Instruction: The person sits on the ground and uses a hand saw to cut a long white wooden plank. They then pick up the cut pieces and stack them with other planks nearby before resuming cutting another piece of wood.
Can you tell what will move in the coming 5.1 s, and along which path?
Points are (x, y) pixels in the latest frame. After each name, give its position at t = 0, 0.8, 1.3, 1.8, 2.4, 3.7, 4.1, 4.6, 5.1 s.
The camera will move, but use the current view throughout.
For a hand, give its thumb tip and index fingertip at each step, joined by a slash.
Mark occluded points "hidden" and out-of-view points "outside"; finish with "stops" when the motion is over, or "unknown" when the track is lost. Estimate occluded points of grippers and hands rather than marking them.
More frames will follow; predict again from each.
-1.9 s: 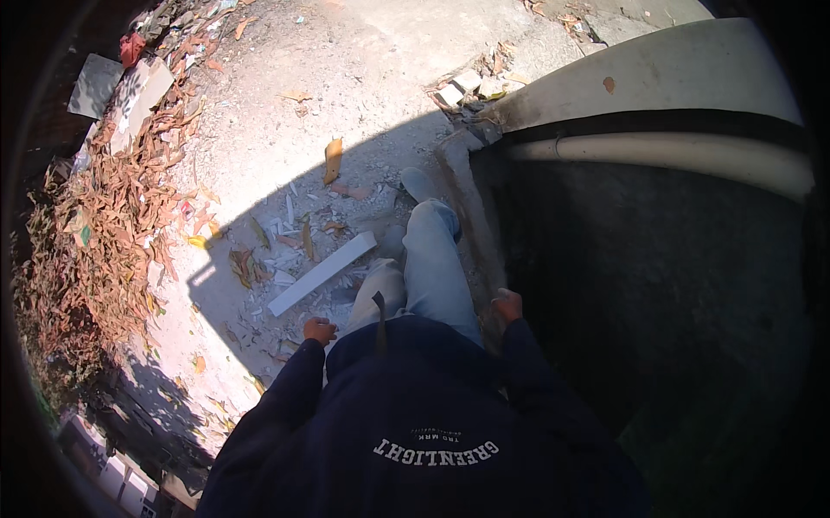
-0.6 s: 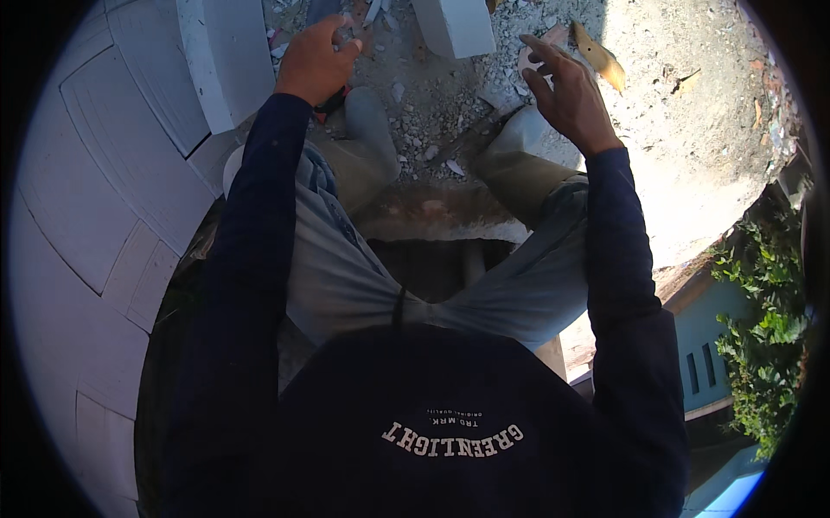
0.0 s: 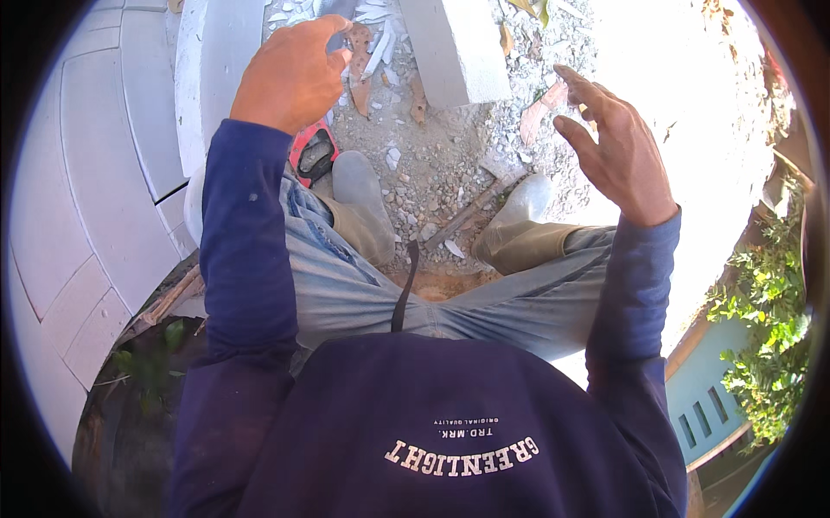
long white block: (454, 45) (454, 45) (454, 45) (454, 45) (454, 45) outside outside (410, 15) (372, 19)
red-handled hand saw: (315, 145) (315, 145) (315, 145) (315, 145) (315, 145) (328, 70) (317, 53) (239, 60) (189, 33)
metal hatchet: (477, 203) (488, 185) (502, 173) (563, 110) (116, 87) hidden hidden hidden hidden
left hand: (338, 48)/(338, 23) (402, 115)/(396, 86) (373, 97)/(361, 71) (563, 194)/(521, 148) (139, 95)/(150, 111) (313, 142)/(292, 135) (298, 121)/(280, 111) (219, 67)/(216, 69) (219, 27)/(210, 33)
right hand: (563, 113)/(562, 65) (467, 187)/(481, 193) (506, 155)/(507, 159) (576, 55)/(609, 51) (546, 103)/(554, 92) (451, 79)/(500, 50) (452, 76)/(504, 38) (419, 148)/(470, 94) (407, 142)/(461, 90)

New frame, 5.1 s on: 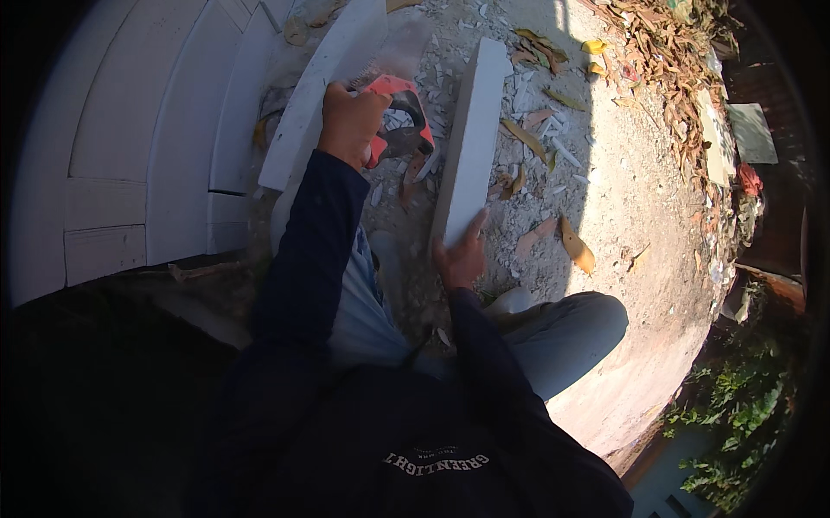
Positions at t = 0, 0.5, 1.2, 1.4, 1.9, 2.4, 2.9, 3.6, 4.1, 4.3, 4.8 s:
long white block: (472, 142) (473, 104) (465, 120) (468, 103) (460, 161) (468, 188) (461, 153) stops
red-handled hand saw: (398, 91) (365, 92) (388, 90) (383, 92) (393, 83) (459, 116) (445, 165) (460, 162) (452, 164) (472, 151) (467, 140)
left hand: (385, 93)/(369, 91) (358, 95)/(343, 90) (378, 93)/(359, 83) (375, 91)/(362, 85) (380, 90)/(377, 97) (423, 137)/(423, 145) (424, 203)/(430, 206) (449, 251)/(444, 236) (467, 237)/(451, 234) (483, 230)/(467, 234) (480, 203)/(467, 198)
right hand: (442, 236)/(492, 208) (454, 179)/(489, 144) (451, 202)/(485, 166) (455, 173)/(485, 137) (434, 258)/(467, 222) (438, 241)/(480, 218) (476, 214)/(481, 209) (456, 227)/(464, 204) (451, 172)/(476, 147) (465, 137)/(491, 102) (467, 122)/(483, 89)

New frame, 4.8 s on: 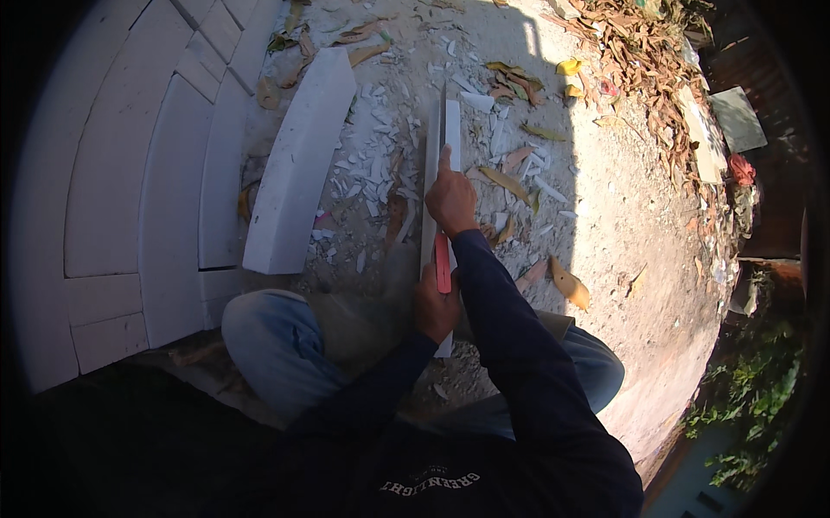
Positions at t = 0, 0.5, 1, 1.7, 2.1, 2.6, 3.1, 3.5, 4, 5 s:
red-handled hand saw: (442, 201) (441, 195) (441, 169) (444, 167) (445, 151) (443, 210) (440, 226) (447, 154) (445, 148) (440, 243)
left hand: (457, 272)/(444, 267) (454, 266)/(444, 266) (449, 242)/(442, 241) (452, 245)/(448, 239) (455, 227)/(450, 219) (450, 289)/(443, 266) (446, 306)/(440, 276) (457, 231)/(451, 226) (455, 226)/(451, 224) (451, 327)/(447, 317)
right hand: (439, 184)/(453, 147) (436, 176)/(450, 141) (435, 153)/(450, 121) (439, 158)/(452, 123) (441, 145)/(454, 111) (441, 197)/(453, 157) (438, 211)/(449, 170) (439, 145)/(452, 116) (441, 142)/(454, 109) (438, 229)/(450, 187)

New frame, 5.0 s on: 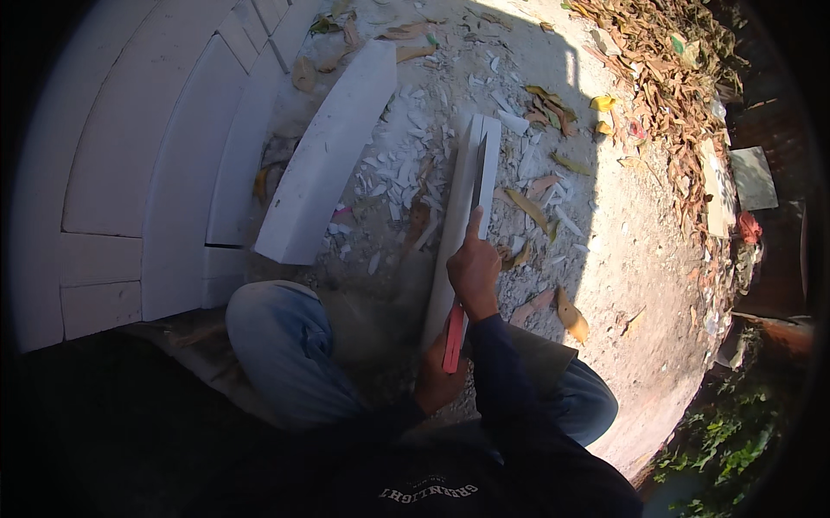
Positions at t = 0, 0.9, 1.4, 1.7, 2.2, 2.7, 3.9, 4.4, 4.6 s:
red-handled hand saw: (467, 259) (485, 184) (491, 224) (487, 242) (473, 296) (487, 223) (483, 272) (491, 223) (488, 220)
left hand: (465, 344)/(462, 333) (484, 265)/(485, 249) (508, 315)/(498, 298) (503, 343)/(494, 324) (471, 408)/(470, 379) (500, 329)/(495, 312) (490, 393)/(489, 359) (504, 319)/(503, 296) (504, 315)/(502, 291)
right hand: (465, 244)/(484, 204) (479, 172)/(497, 139) (490, 147)/(500, 124) (485, 166)/(498, 133) (492, 210)/(509, 169) (494, 147)/(503, 121) (495, 187)/(507, 155) (494, 142)/(500, 127) (491, 143)/(496, 127)

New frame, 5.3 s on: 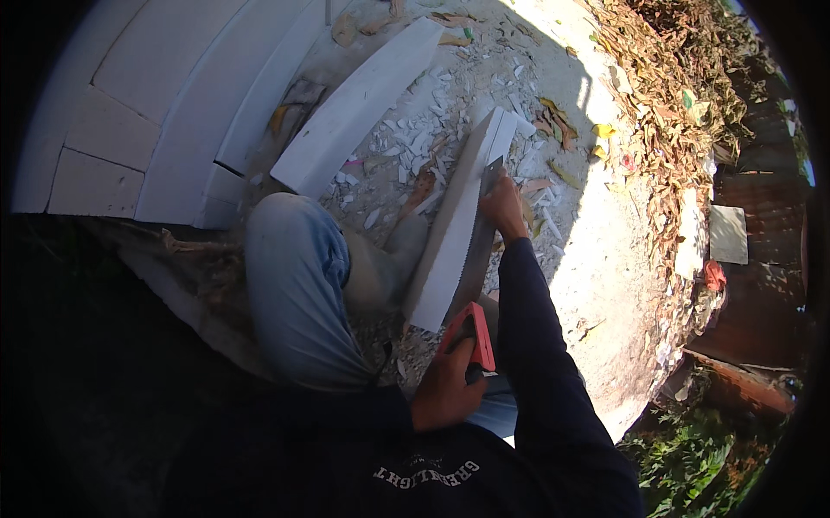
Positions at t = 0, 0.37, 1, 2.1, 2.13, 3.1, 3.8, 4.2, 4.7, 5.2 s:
red-handled hand saw: (476, 265) (484, 244) (496, 195) (472, 269) (471, 269) (489, 212) (478, 254) (468, 278) (491, 217) (489, 208)
left hand: (478, 370)/(480, 344) (481, 356)/(483, 320) (503, 279)/(503, 261) (470, 380)/(474, 358) (469, 382)/(472, 359) (497, 300)/(496, 280) (484, 357)/(488, 325) (455, 391)/(465, 352) (478, 302)/(479, 286) (476, 290)/(471, 286)
right hand: (489, 195)/(500, 174) (505, 174)/(519, 149) (508, 133)/(516, 122) (489, 198)/(499, 178) (489, 197)/(499, 177) (501, 148)/(508, 137) (489, 183)/(497, 170) (496, 196)/(512, 172) (501, 185)/(523, 159) (493, 188)/(511, 164)

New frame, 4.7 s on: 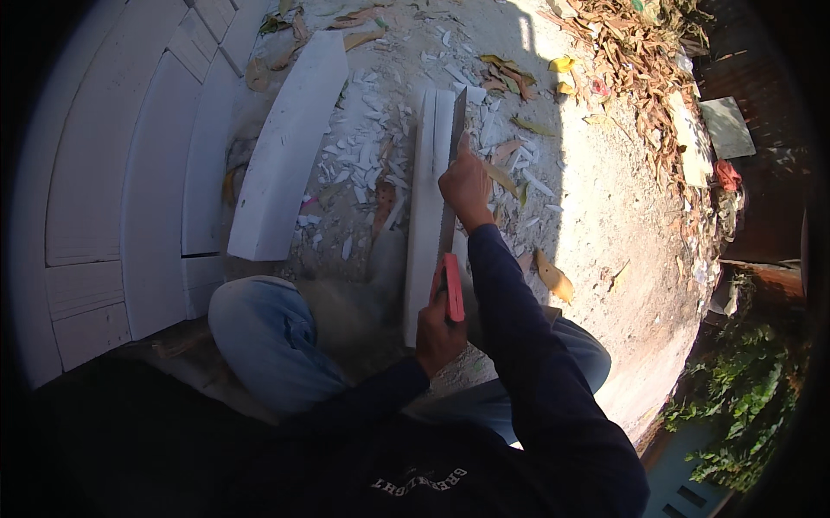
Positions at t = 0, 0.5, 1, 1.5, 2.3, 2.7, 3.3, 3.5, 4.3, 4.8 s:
red-handled hand saw: (450, 214) (445, 205) (443, 202) (448, 156) (445, 199) (449, 144) (447, 155) (446, 194) (454, 132) (458, 134)
left hand: (463, 309)/(460, 293) (458, 297)/(451, 295) (453, 292)/(447, 288) (454, 241)/(453, 238) (454, 284)/(453, 273) (461, 218)/(461, 215) (462, 237)/(462, 222) (459, 281)/(459, 266) (470, 211)/(470, 203) (468, 217)/(470, 206)
right hand: (454, 172)/(468, 135) (445, 179)/(455, 146) (438, 183)/(456, 146) (441, 136)/(459, 107) (440, 181)/(456, 143) (442, 129)/(458, 101) (443, 140)/(459, 110) (440, 172)/(456, 137) (443, 120)/(459, 93) (445, 123)/(462, 95)

